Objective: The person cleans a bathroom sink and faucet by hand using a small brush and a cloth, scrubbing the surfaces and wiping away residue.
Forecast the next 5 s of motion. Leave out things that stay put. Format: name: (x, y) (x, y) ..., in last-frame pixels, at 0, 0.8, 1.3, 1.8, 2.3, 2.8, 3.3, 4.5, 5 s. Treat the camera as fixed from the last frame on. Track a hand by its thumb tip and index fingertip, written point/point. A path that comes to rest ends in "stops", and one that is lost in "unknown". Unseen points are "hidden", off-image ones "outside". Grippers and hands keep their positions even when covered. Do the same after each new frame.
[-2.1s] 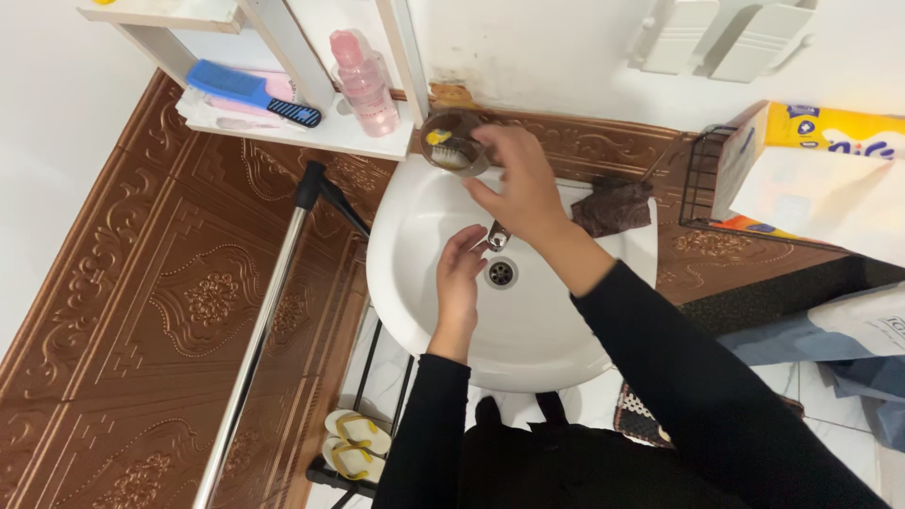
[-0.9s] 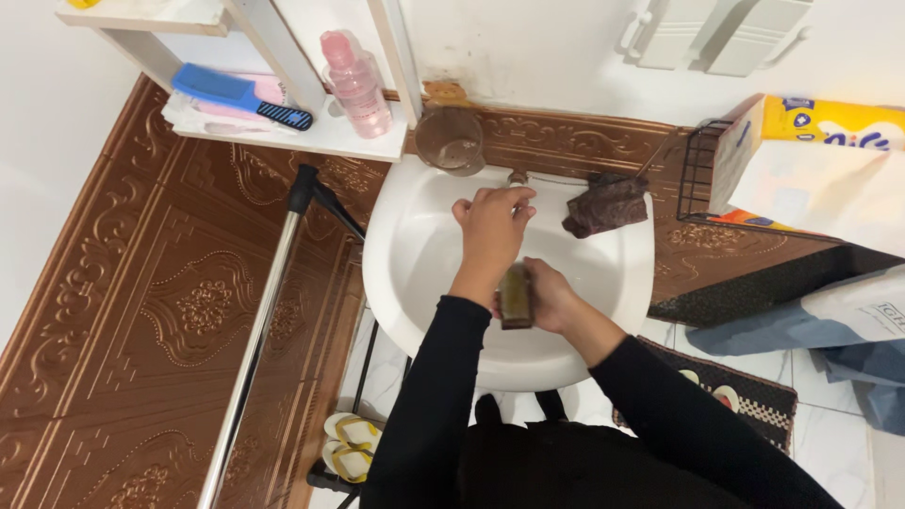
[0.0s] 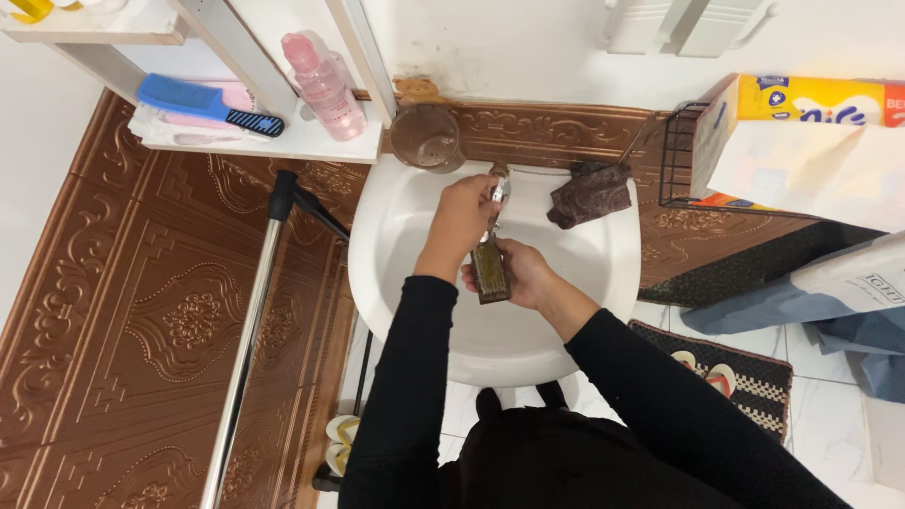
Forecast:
small brown scrub brush: (489, 271) (493, 274) (492, 271) (492, 270) (491, 271) (500, 264) (512, 245) (560, 207) (555, 177)
dark brown cloth: (590, 195) (590, 195) (590, 195) (590, 195) (590, 195) (590, 195) (603, 187) (423, 130) (423, 130)
chrome faucet lever: (499, 189) (525, 190) (529, 184) (529, 184) (529, 184) (497, 181) (487, 187) stops
left hand: (497, 205)/(498, 182) (527, 197)/(521, 191) (522, 184)/(527, 175) (523, 185)/(526, 176) (526, 182)/(525, 176) (501, 203)/(495, 199) (586, 216)/(580, 192) (444, 181)/(396, 137) (541, 302)/(524, 268)
right hand: (500, 239)/(473, 252) (497, 238)/(477, 245) (499, 237)/(477, 245) (498, 234)/(477, 244) (496, 236)/(478, 244) (508, 235)/(485, 241) (512, 266)/(511, 236) (556, 224)/(561, 191) (560, 202)/(555, 175)

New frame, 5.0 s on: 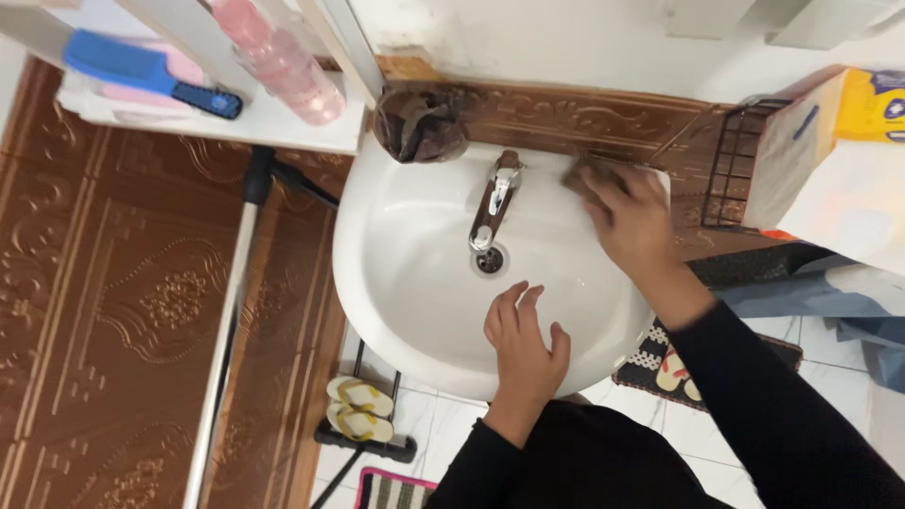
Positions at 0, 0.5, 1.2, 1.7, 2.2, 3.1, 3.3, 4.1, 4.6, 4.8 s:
small brown scrub brush: (585, 181) (557, 197) (613, 226) (587, 327) (562, 365) (471, 374) (340, 310) (325, 295) (358, 163) (356, 196)
left hand: (554, 328)/(538, 289) (555, 323)/(533, 289) (552, 322)/(531, 290) (541, 322)/(532, 294) (458, 330)/(452, 306) (359, 389)/(357, 363) (357, 383)/(344, 363) (381, 353)/(360, 334) (395, 324)/(371, 304) (392, 323)/(369, 305)
right hand: (588, 209)/(585, 178) (567, 226)/(558, 198) (628, 248)/(625, 221) (618, 349)/(587, 332) (573, 375)/(558, 353) (490, 383)/(460, 385) (366, 321)/(334, 318) (352, 309)/(321, 297) (364, 185)/(353, 159) (363, 207)/(362, 190)

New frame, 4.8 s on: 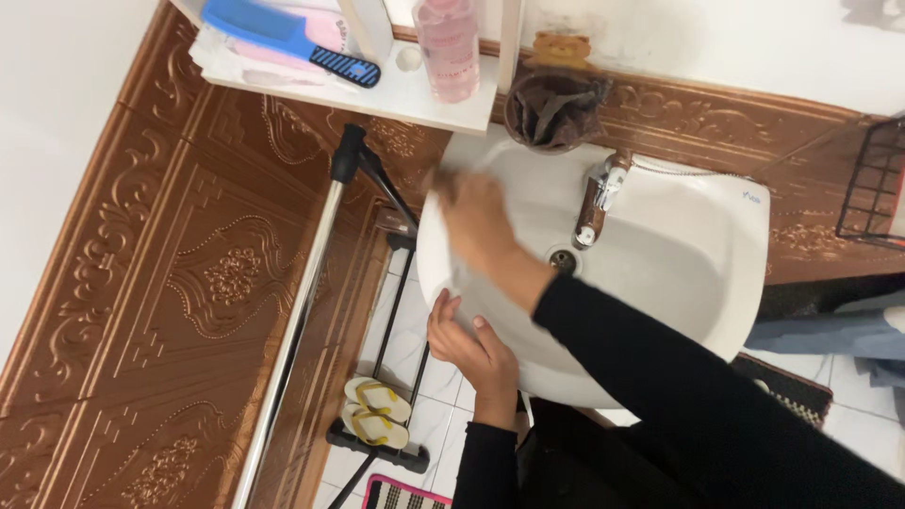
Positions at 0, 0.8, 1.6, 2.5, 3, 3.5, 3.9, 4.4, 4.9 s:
small brown scrub brush: (441, 185) (499, 154) (497, 160) (545, 176) (525, 178) (518, 175) (450, 185) (460, 154) (433, 264)
left hand: (477, 316)/(455, 296) (481, 318)/(458, 295) (456, 279)/(440, 261) (458, 283)/(444, 262) (454, 281)/(443, 264) (453, 282)/(441, 262) (450, 280)/(438, 261) (438, 288)/(422, 270) (386, 328)/(391, 299)
right hand: (447, 198)/(447, 181) (489, 201)/(501, 144) (485, 197)/(491, 147) (525, 202)/(552, 155) (509, 208)/(536, 159) (504, 209)/(525, 156) (460, 231)/(441, 177) (460, 183)/(454, 139) (444, 291)/(413, 264)

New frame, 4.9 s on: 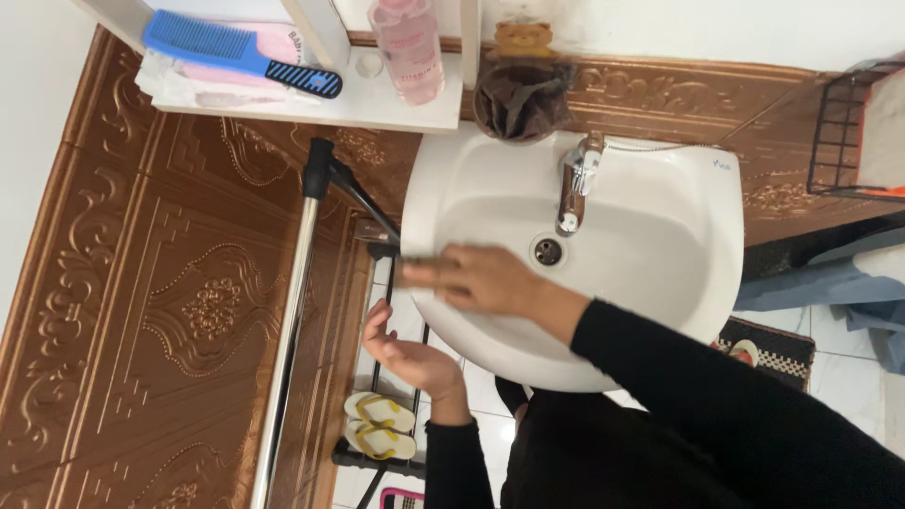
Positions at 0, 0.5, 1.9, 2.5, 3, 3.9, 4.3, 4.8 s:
small brown scrub brush: (423, 271) (406, 289) (610, 380) (671, 339) (726, 244) (726, 234) (683, 246) (704, 178)
left hand: (384, 343)/(384, 313) (379, 363)/(385, 335) (535, 340)/(516, 304) (545, 338)/(525, 312) (548, 333)/(513, 302) (616, 344)/(585, 307) stops
right hand: (438, 297)/(403, 274) (430, 316)/(394, 298) (625, 404)/(603, 387) (682, 361)/(675, 334) (721, 283)/(720, 248) (725, 262)/(735, 224) (699, 274)/(698, 242) (690, 216)/(686, 180)

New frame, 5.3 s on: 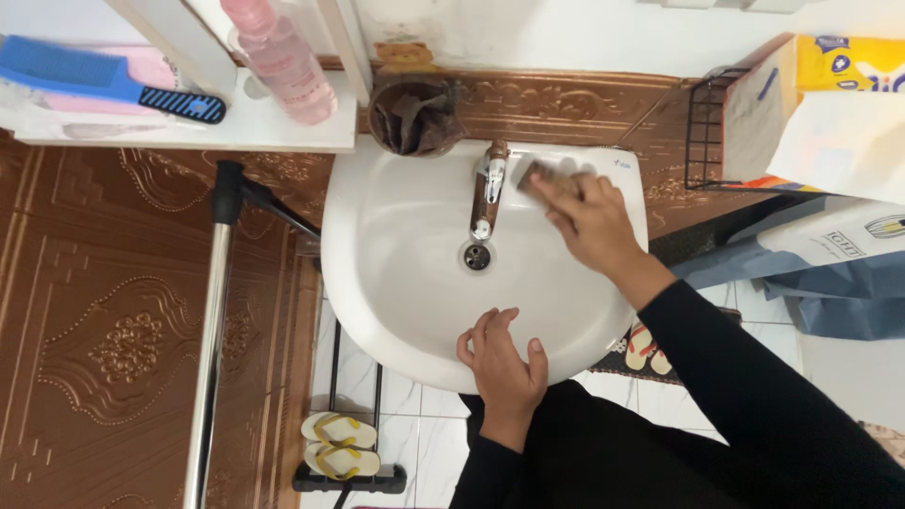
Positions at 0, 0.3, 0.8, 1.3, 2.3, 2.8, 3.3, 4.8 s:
small brown scrub brush: (546, 184) (558, 164) (559, 168) (553, 195) (536, 256) (518, 281) (525, 273) (386, 180)
chrome faucet lever: (493, 178) (493, 178) (493, 178) (493, 178) (493, 178) (515, 172) (515, 165) (499, 180)
left hand: (535, 338)/(514, 311) (536, 340)/(515, 314) (536, 338)/(517, 314) (538, 332)/(520, 312) (498, 199)/(492, 196) (531, 193)/(519, 195) (541, 178)/(524, 190) (422, 310)/(415, 303)
right hand: (556, 214)/(542, 181) (570, 198)/(553, 162) (559, 205)/(546, 168) (557, 223)/(541, 184) (542, 275)/(531, 232) (517, 248)/(496, 263) (521, 246)/(491, 249) (389, 226)/(395, 170)

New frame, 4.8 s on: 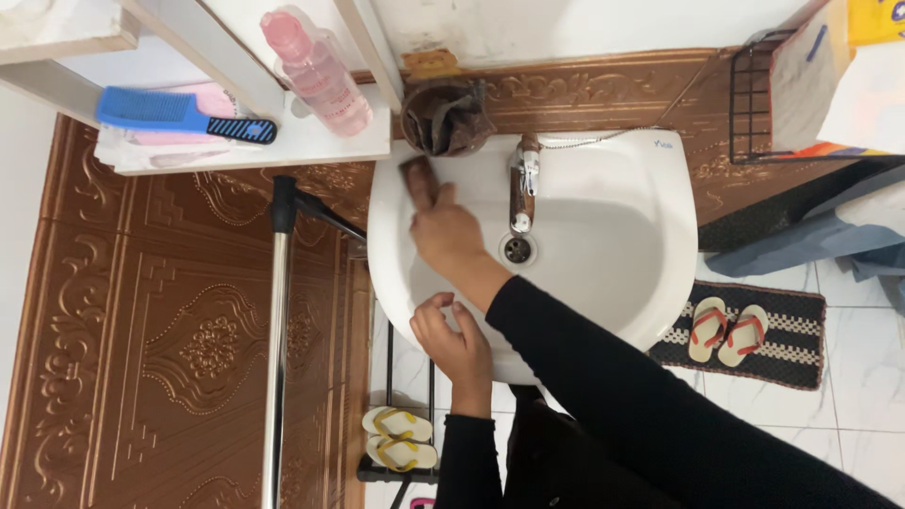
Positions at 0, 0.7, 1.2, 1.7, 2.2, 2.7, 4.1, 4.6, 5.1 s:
small brown scrub brush: (420, 182) (496, 161) (538, 176) (524, 136) (522, 179) (529, 150) (551, 257) (553, 258) (544, 261)
left hand: (457, 306)/(451, 299) (455, 312)/(452, 306) (505, 271)/(495, 246) (515, 225)/(529, 211) (514, 228)/(527, 207) (512, 228)/(523, 203) (538, 198)/(523, 189) (566, 180)/(544, 186) (480, 232)/(486, 230)
right hand: (425, 226)/(428, 172) (466, 203)/(499, 153) (554, 216)/(543, 167) (548, 166)/(533, 129) (543, 216)/(525, 175) (551, 183)/(537, 141) (561, 233)/(535, 246) (555, 236)/(540, 251) (563, 244)/(539, 261)

